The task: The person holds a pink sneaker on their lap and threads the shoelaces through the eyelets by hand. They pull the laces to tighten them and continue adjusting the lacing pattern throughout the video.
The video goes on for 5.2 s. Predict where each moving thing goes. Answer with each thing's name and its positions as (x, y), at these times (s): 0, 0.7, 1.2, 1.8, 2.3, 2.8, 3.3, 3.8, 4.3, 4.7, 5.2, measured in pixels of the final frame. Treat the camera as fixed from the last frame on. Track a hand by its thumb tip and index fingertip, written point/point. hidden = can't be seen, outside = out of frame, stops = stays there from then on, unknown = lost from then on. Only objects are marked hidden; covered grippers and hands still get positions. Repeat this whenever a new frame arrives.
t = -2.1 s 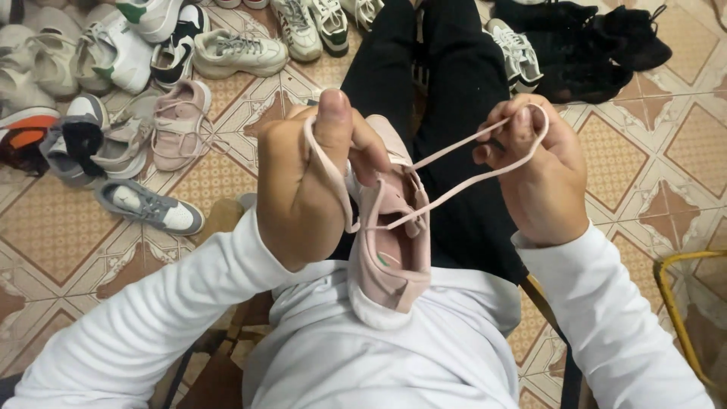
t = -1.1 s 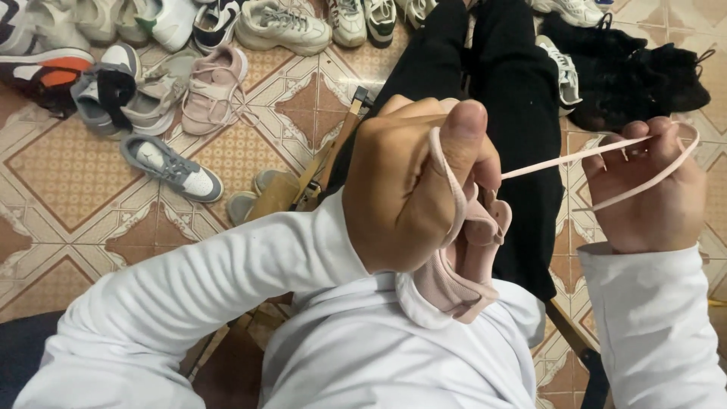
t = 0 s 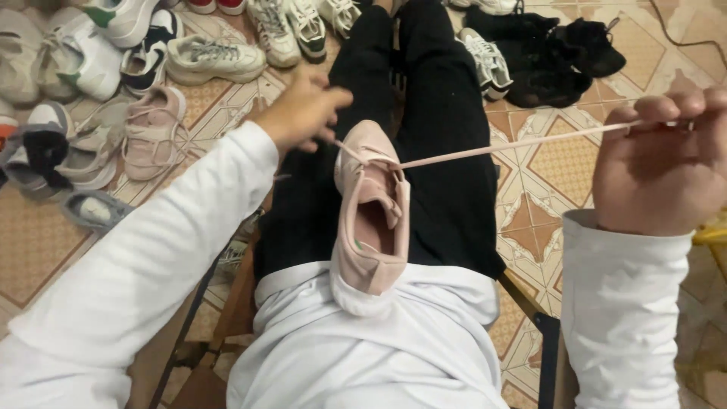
pink sneaker: (370, 210) (365, 202) (418, 216) (429, 205) (422, 182) (419, 182) (419, 173) (415, 166) (423, 164) (420, 162) (412, 166)
pink shoelace: (471, 152) (481, 158) (434, 170) (449, 169) (448, 175) (448, 168) (449, 171) (447, 177) (451, 184) (448, 181) (446, 172)
left hand: (341, 96)/(317, 82) (360, 163)/(337, 160) (424, 222)/(398, 167) (454, 213)/(429, 172) (439, 218)/(424, 137) (431, 175)/(418, 141) (435, 204)/(419, 143) (440, 212)/(412, 138) (457, 219)/(418, 117) (449, 211)/(414, 124) (434, 198)/(404, 138)
right hand: outside/(717, 108) outside (482, 178)/(478, 206) (495, 171)/(486, 206) (504, 195)/(490, 213) (496, 192)/(477, 201) (488, 194)/(484, 208) (474, 189)/(471, 197) (474, 183)/(472, 192) (467, 177)/(465, 185) (473, 168)/(462, 178)

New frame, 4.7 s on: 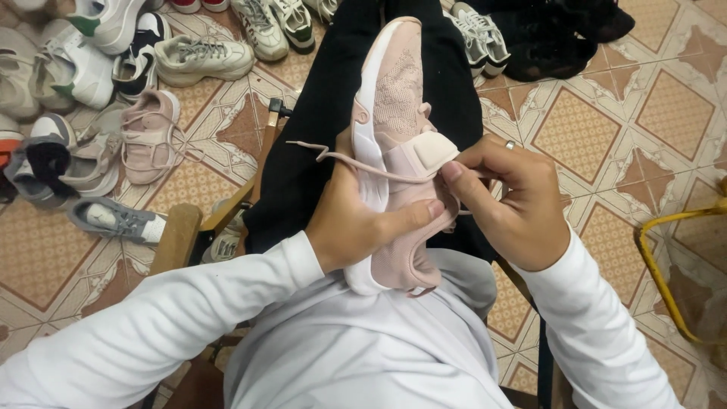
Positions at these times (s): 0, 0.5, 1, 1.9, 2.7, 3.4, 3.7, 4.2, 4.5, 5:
pink sneaker: (396, 161) (391, 164) (393, 163) (390, 167) (393, 168) (390, 165) (386, 164) (352, 134) (336, 122) (351, 137)
pink shoelace: (429, 178) (428, 168) (423, 169) (422, 151) (433, 169) (431, 151) (440, 143) (431, 123) (433, 113) (393, 115)
left hand: (429, 211)/(388, 121) (415, 197)/(382, 134) (415, 187)/(388, 134) (397, 162)/(379, 138) (409, 186)/(418, 173) (407, 173)/(407, 152) (406, 166)/(411, 152) (362, 123)/(368, 111) (352, 123)/(352, 107) (365, 139)/(370, 124)
right hand: (448, 173)/(447, 181) (456, 162)/(445, 173) (441, 169)/(440, 179) (442, 170)/(468, 160) (419, 186)/(411, 172) (440, 194)/(426, 183) (467, 185)/(462, 182) (544, 147)/(546, 156) (597, 127)/(601, 128) (462, 180)/(466, 159)

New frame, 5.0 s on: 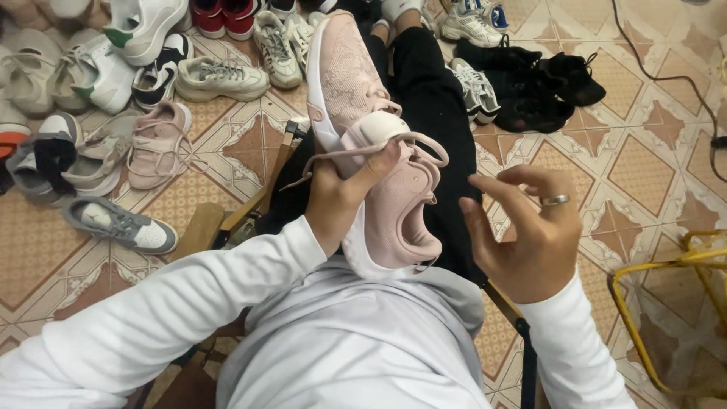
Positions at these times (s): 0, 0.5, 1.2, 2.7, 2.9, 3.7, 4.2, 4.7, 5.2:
pink sneaker: (378, 153) (400, 197) (407, 212) (415, 202) (413, 202) (407, 204) (406, 203) (403, 204) (396, 205)
pink shoelace: (416, 139) (423, 167) (428, 173) (434, 175) (428, 178) (433, 189) (440, 198) (453, 206) (453, 220)
left hand: (392, 155)/(393, 145) (435, 172)/(400, 177) (419, 149)/(417, 153) (420, 156)/(424, 147) (428, 174)/(431, 149) (423, 205)/(427, 173) (416, 201)/(427, 173) (410, 203)/(424, 171) (402, 198)/(416, 163)
right hand: (468, 200)/(474, 181) (434, 202)/(431, 190) (426, 202)/(421, 201) (447, 184)/(445, 190) (446, 185)/(444, 190) (468, 204)/(466, 210) (496, 226)/(491, 231) (527, 239)/(521, 246) (512, 281)/(506, 303)

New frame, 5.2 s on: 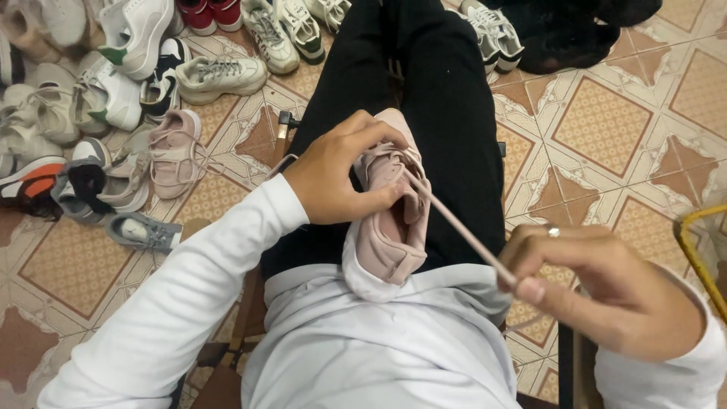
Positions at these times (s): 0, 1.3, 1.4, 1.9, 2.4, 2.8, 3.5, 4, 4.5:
pink sneaker: (387, 202) (372, 210) (373, 211) (377, 201) stops
pink shoelace: (449, 216) (390, 225) (389, 219) (418, 141) (439, 127) (454, 125) (410, 158) (391, 167) (385, 160)
left hand: (393, 193)/(404, 151) (391, 138)/(411, 91) (391, 135)/(414, 92) (370, 127)/(389, 117) (366, 145)/(386, 130) (369, 170)/(370, 133) (354, 168)/(361, 142) (357, 166)/(366, 152) (355, 165)/(374, 150)
right hand: (522, 287)/(518, 311) (389, 181)/(383, 147) (403, 173)/(390, 143) (497, 118)/(472, 92) (542, 91)/(558, 56) (590, 72)/(642, 42) (432, 166)/(425, 140) (410, 164)/(401, 158) (421, 164)/(398, 156)

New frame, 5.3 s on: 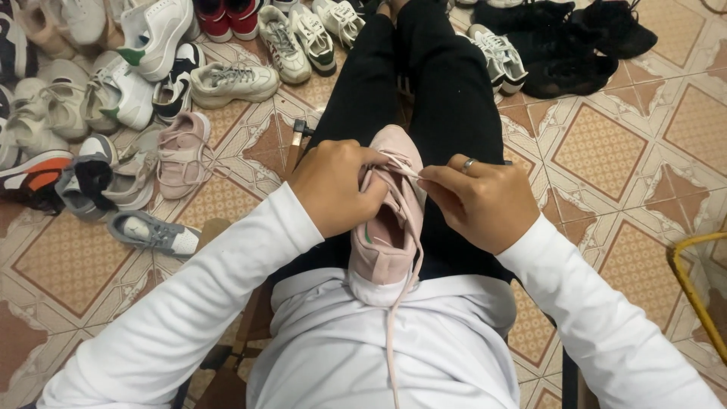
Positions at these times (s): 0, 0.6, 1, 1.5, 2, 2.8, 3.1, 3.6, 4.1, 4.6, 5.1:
pink shoelace: (407, 174) (411, 172) (418, 171) (404, 174) (404, 168) (397, 178) (412, 82) (445, 98) (452, 83) (453, 87) (456, 90)
left hand: (370, 178)/(384, 162) (397, 179)/(404, 165) (394, 164)/(401, 157) (381, 134)/(382, 128) (374, 115)/(372, 109) (348, 103)/(334, 97) (366, 136)/(336, 121) (404, 190)/(381, 186) (393, 199)/(397, 195) (388, 199)/(384, 203) (397, 200)/(410, 186)
right hand: (428, 178)/(425, 175) (430, 179)/(427, 190) (459, 182)/(450, 184) (441, 227)/(422, 227) (438, 227)/(424, 201) (453, 263)/(446, 261) (460, 202)/(455, 187) (481, 148)/(481, 139) (428, 180)/(441, 160) (425, 185)/(438, 170) (423, 186)/(438, 174)

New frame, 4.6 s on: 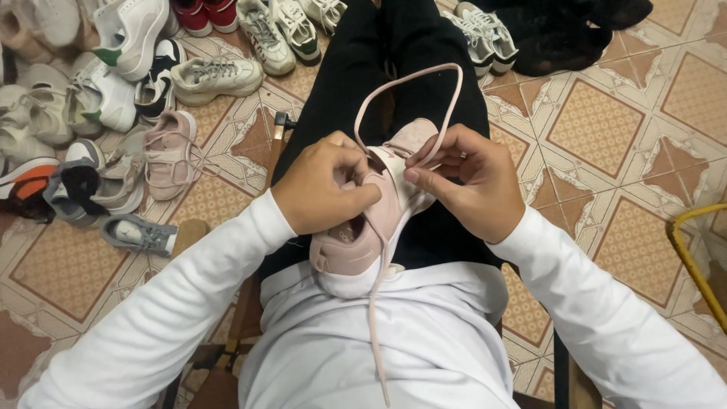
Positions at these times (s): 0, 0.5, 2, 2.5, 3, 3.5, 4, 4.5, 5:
pink shoelace: (429, 70) (432, 73) (465, 111) (473, 117) (476, 131) (479, 128) (470, 176) (465, 176) (463, 175)
left hand: (369, 191)/(366, 194) (377, 191)/(391, 176) (381, 193)/(401, 168) (379, 185)/(405, 168) (382, 171)/(387, 189) (383, 172)/(404, 172) (385, 175)/(406, 176) (373, 181)/(390, 184) (367, 182)/(386, 183)
right hand: (405, 174)/(418, 158) (403, 175)/(417, 162) (411, 172)/(411, 177) (409, 184)/(417, 181) (405, 193)/(409, 184) (404, 190)/(407, 180) (405, 184)/(403, 175) (400, 177)/(395, 170) (399, 177)/(391, 172)

